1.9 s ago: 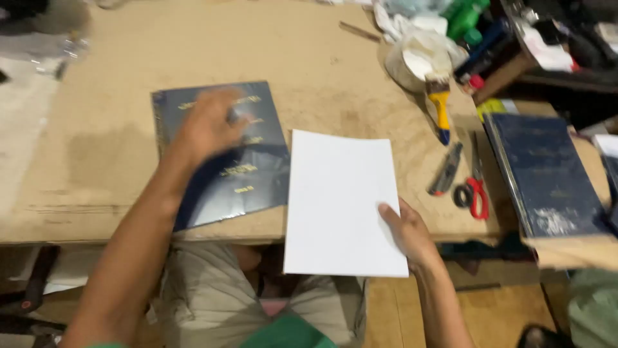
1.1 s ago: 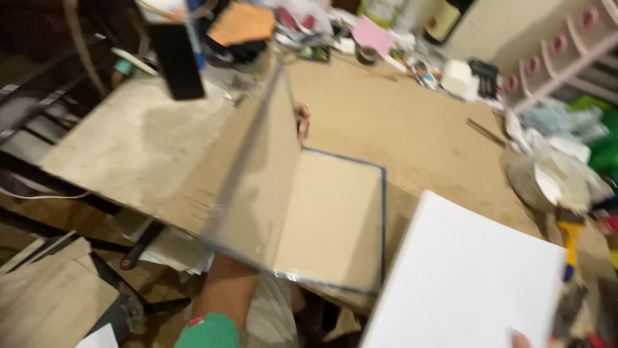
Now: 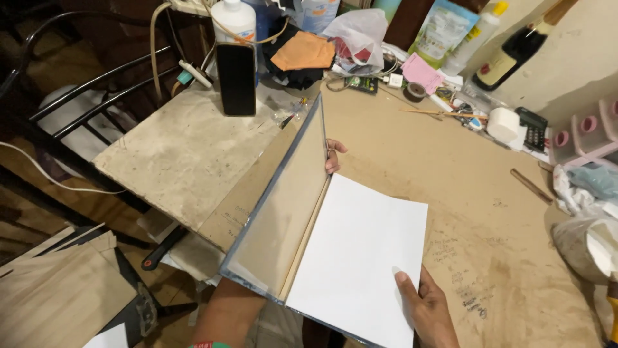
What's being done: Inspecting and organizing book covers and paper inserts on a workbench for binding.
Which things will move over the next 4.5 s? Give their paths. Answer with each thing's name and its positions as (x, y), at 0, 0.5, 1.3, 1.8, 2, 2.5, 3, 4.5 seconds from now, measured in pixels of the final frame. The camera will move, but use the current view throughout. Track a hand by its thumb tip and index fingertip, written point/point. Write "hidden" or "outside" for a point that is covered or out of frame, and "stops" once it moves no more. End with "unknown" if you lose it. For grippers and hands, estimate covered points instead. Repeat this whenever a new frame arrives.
navy hardcover case with gold lettering: (288, 217) (284, 216) (372, 262) (370, 259) (365, 260) (365, 281) (413, 292) (462, 304)
block of white pages: (359, 259) (372, 265) hidden hidden hidden hidden hidden hidden
left hand: (314, 144)/(329, 151) (306, 155)/(323, 161) (393, 195)/(385, 192) (344, 222)/(328, 190) (338, 216)/(324, 198) (306, 251)/(312, 235) (315, 233)/(289, 194) (340, 226)/(337, 223)
right hand: (398, 272)/(402, 257) (407, 282)/(407, 270) (434, 283)/(435, 268) (424, 294)/(444, 272) (422, 301)/(440, 277) outside/(494, 336) outside/(483, 342) outside

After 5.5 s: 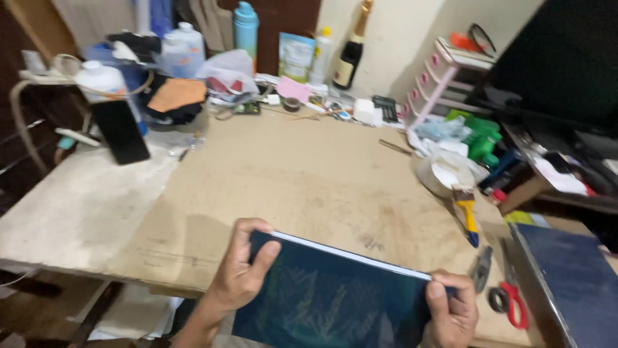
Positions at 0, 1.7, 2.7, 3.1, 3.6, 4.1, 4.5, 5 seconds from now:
navy hardcover case with gold lettering: (338, 300) (301, 307) (308, 299) (305, 294) (322, 262) (326, 237) (328, 240) (327, 235)
left hand: (272, 245)/(270, 229) (238, 280)/(250, 263) (253, 266)/(263, 247) (254, 266)/(270, 256) (272, 215)/(277, 222) (274, 207)/(279, 211) (257, 186)/(258, 183) (256, 200)/(261, 199)

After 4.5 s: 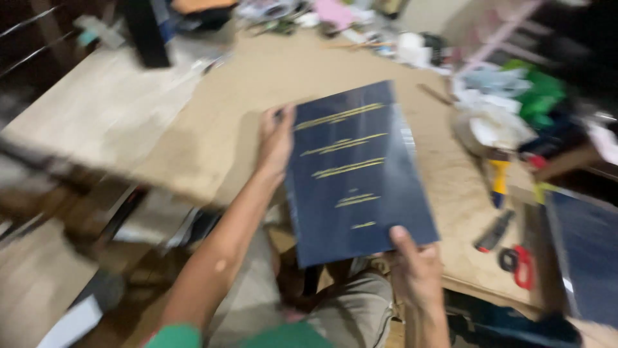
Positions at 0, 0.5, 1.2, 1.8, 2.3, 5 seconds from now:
navy hardcover case with gold lettering: (355, 174) (354, 170) (351, 162) (370, 187) (379, 209) (367, 248)
left hand: (288, 108)/(288, 106) (284, 124)/(288, 125) (277, 125)/(274, 124) (277, 147)/(278, 127) (312, 164)/(305, 117) (314, 196)/(319, 178)
right hand: (396, 229)/(399, 213) (402, 232)/(389, 217) (402, 226)/(384, 240) (462, 214)/(467, 198) unknown

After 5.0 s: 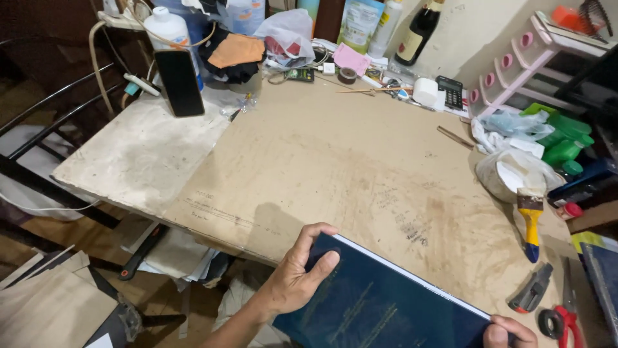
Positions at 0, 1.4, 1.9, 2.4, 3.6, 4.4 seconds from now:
navy hardcover case with gold lettering: (386, 304) (353, 313) (367, 301) (364, 296) (387, 209) (397, 295)
left hand: (333, 253)/(337, 231) (366, 289)/(393, 240) (298, 252)/(306, 245) (315, 227)/(309, 212) (310, 164)/(305, 161) (331, 220)/(328, 189)
right hand: (495, 324)/(496, 321) (384, 347)/(379, 313) unknown

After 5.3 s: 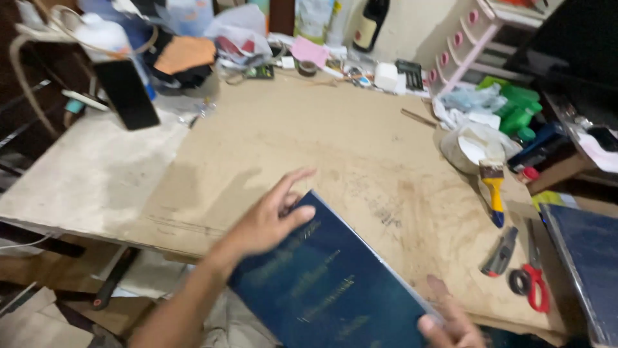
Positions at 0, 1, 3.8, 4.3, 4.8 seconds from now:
navy hardcover case with gold lettering: (333, 285) (338, 163) (520, 251) stops
left hand: (311, 211)/(315, 181) (306, 128)/(295, 121) unknown
right hand: (424, 317)/(431, 284) (388, 181)/(391, 177) outside outside outside

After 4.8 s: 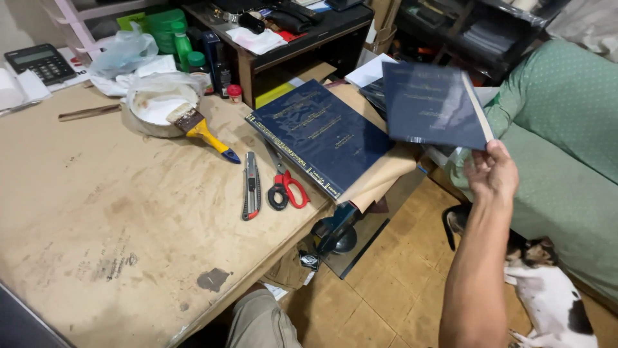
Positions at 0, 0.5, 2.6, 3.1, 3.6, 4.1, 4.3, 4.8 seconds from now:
navy cover with beige strip: (435, 106) (410, 134) (58, 306) stops
navy cover in loose clear plastic: (375, 95) (375, 95) (410, 94) (407, 88) (407, 88) (402, 146) (379, 137) (352, 141)
loose white printed sheets: hidden hidden hidden hidden (365, 91) (366, 143) (319, 157) (69, 305)
left hand: (65, 303)/(56, 282) (251, 259)/(250, 232) unknown
right hand: (488, 147)/(491, 140) (472, 173)/(464, 188) (443, 113)/(451, 119) (434, 106)/(437, 105) (432, 113)/(438, 115) (440, 175)/(438, 172) (425, 174)/(420, 163) (408, 172)/(410, 163)

